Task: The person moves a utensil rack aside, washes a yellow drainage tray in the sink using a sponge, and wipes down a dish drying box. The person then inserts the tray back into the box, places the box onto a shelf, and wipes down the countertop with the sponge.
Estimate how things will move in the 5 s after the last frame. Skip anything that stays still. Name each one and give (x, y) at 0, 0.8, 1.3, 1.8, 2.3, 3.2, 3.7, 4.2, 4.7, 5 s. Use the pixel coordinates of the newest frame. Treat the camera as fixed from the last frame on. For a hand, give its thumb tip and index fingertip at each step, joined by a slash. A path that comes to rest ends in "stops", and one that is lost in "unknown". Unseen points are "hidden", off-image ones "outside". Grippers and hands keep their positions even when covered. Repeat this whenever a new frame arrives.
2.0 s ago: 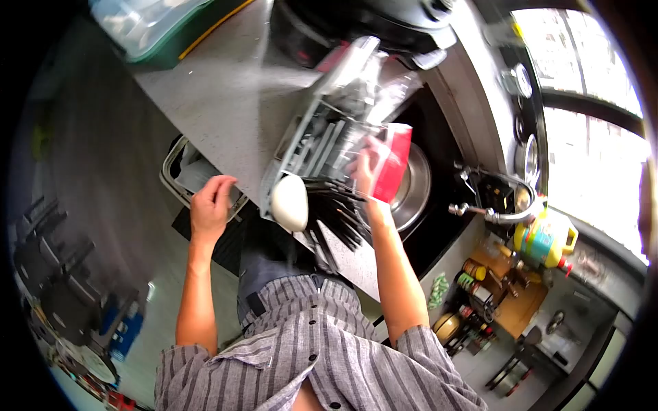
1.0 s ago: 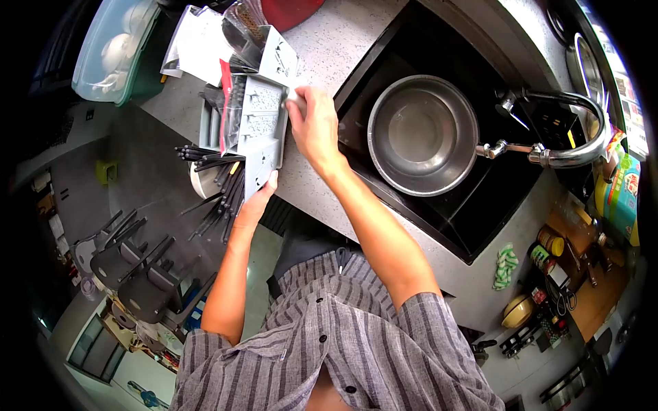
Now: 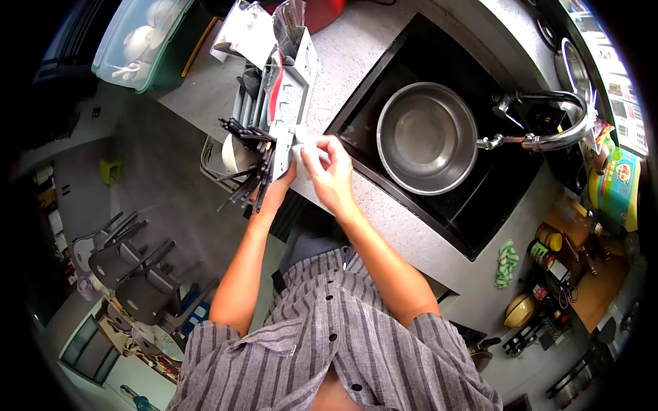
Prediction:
gray utensil rack: (276, 107) (294, 111) (293, 102) (299, 105) (307, 101) (331, 106) (304, 105) (302, 106) (309, 102) (300, 104)
white sponge: (305, 149) (348, 156) (293, 206) (251, 99) (258, 114) (243, 87) (251, 151) (274, 150) (236, 100) (239, 108)
left hand: (296, 168)/(286, 149) (298, 175)/(294, 168) (289, 212)/(287, 194) (237, 115)/(234, 87) (229, 117)/(238, 100) (231, 104)/(235, 80) (236, 172)/(230, 146) (262, 163)/(256, 143) (247, 108)/(241, 86) (250, 120)/(247, 95)
right hand: (302, 150)/(306, 145) (346, 158)/(350, 148) (289, 227)/(291, 212) (297, 111)/(314, 72) (311, 144)/(341, 100) (344, 138)/(377, 108) (299, 139)/(341, 93) (299, 135)/(335, 91) (306, 138)/(337, 89) (301, 132)/(325, 95)

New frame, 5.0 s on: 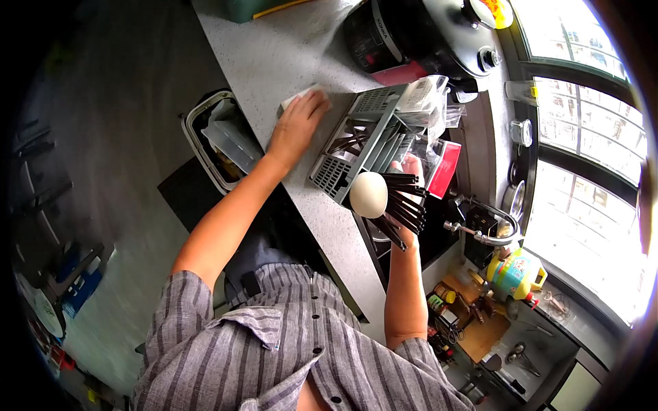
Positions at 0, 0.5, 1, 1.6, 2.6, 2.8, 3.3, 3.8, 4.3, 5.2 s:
gray utensil rack: (374, 146) (374, 146) (376, 145) (388, 177) (410, 220) (421, 225) (148, 215) hidden hidden hidden
white sponge: (300, 101) (301, 138) stops
left hand: (308, 121)/(327, 100) (315, 194)/(333, 152) (345, 204)/(334, 161) (341, 259)/(335, 223) (373, 232)/(399, 237) (352, 246)/(395, 236) (98, 261)/(140, 220) unknown
right hand: (388, 178)/(400, 156) (390, 168)/(405, 154) (388, 165)/(397, 158) (411, 227)/(424, 209) (458, 268)/(472, 233) (488, 285)/(504, 246) unknown

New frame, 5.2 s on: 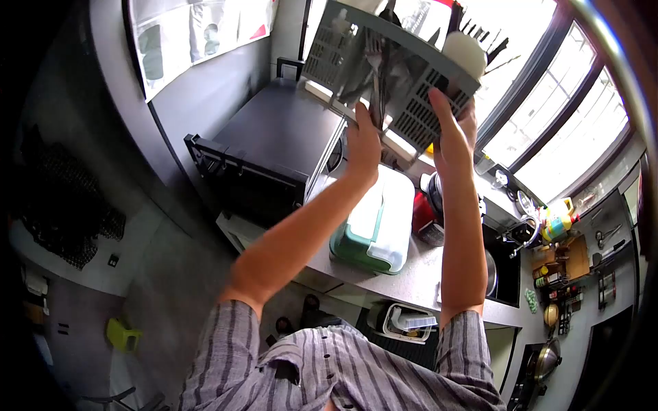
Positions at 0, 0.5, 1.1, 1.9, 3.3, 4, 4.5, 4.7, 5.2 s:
gray utensil rack: (389, 72) (325, 42) (311, 68) stops
left hand: (358, 104)/(381, 118) (309, 69)/(313, 72) (300, 90)/(305, 98) (283, 85)/(278, 78) (269, 70)/(258, 74) (314, 250)/(311, 252) (332, 218)/(337, 224) (340, 217)/(345, 223) (341, 222)/(346, 226)
right hand: (433, 93)/(449, 83) (354, 42)/(376, 35) (329, 71)/(351, 61) (328, 74)/(357, 62) (414, 103)/(422, 94) (412, 265)/(407, 266) (406, 253)/(392, 252) (409, 252)/(391, 253) (428, 261)/(424, 262)

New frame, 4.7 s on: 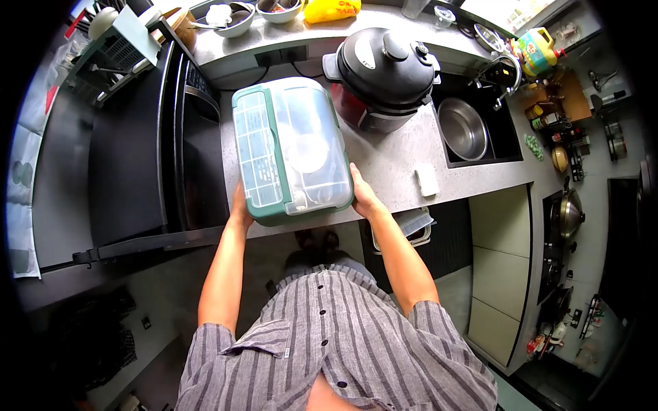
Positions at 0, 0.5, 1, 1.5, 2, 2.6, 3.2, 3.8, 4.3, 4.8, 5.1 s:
white sponge: (427, 181) (427, 181) (423, 181) (473, 263) (488, 212) (486, 127) (467, 119) (461, 118) (468, 119) stops
chrome faucet lever: hidden hidden hidden hidden hidden (497, 89) (494, 91) (489, 90) (485, 89) stops
left hand: (247, 175)/(260, 172) (250, 181)/(263, 176) (280, 263)/(283, 259) (477, 263)/(474, 256) (491, 204)/(485, 198) (479, 119)/(485, 117) (458, 110)/(465, 111) (452, 112)/(457, 114) (458, 111)/(464, 113) (462, 110)/(463, 112) (469, 109)/(462, 110)
right hand: (353, 164)/(334, 171) (384, 162)/(381, 162) (420, 188)/(430, 178) (481, 269)/(474, 259) (516, 220)/(514, 216) (500, 97)/(501, 83) (499, 106)/(498, 93) (495, 108)/(491, 102) (490, 93)/(485, 89) (487, 96)/(481, 93) (487, 86)/(482, 85)

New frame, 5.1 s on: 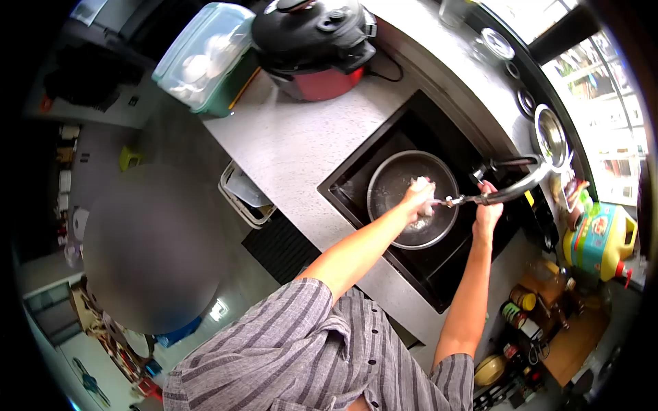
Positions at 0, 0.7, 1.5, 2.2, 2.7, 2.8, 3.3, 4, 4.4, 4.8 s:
white sponge: (424, 192) (411, 203) (393, 217) hidden hidden hidden hidden hidden hidden hidden
yellow drainage tray: (245, 88) (245, 88) (245, 88) (244, 90) (244, 91) (244, 91) (237, 90) (245, 137) (249, 160) (292, 179)
left hand: (434, 184)/(430, 180) (420, 205)/(415, 216) (363, 203)/(372, 200) (171, 98)/(177, 97) (180, 96)/(178, 91) (176, 89)/(176, 85) (174, 79)/(174, 77) (200, 148)/(209, 150) (221, 184)/(228, 180) (265, 209)/(270, 200)
right hand: (485, 185)/(483, 181) (421, 267)/(420, 265) (391, 227)/(393, 215) (251, 104)/(260, 102) (252, 84)/(251, 85) (248, 85)/(248, 88) (240, 93)/(242, 95) (270, 157)/(268, 161) (285, 197)/(281, 200) (361, 222)/(354, 226)

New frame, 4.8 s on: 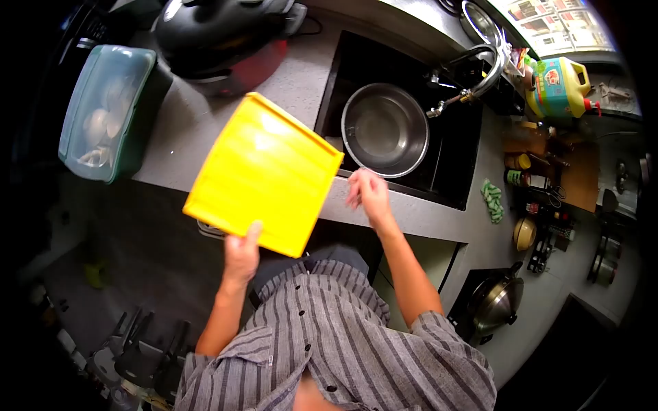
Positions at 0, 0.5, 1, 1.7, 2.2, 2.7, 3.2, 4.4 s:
white sponge: hidden hidden hidden (419, 150) (427, 101) (412, 113) (393, 112) (419, 119)
yellow drainage tray: (264, 175) (263, 195) (265, 193) (345, 172) (403, 134) (410, 130) (412, 130) (416, 125)
left hand: (257, 224)/(255, 212) (249, 248)/(235, 227) (254, 238)/(246, 221) (300, 191)/(303, 185) (356, 130)/(354, 133) (368, 125)/(370, 127) (365, 122)/(371, 126) (366, 114)/(368, 122)
right hand: (354, 176)/(349, 183) (324, 144)/(323, 133) (325, 137)/(327, 137) (428, 149)/(426, 140) (434, 88)/(435, 80) (411, 111)/(415, 106) (391, 120)/(392, 120) (415, 118)/(418, 119)

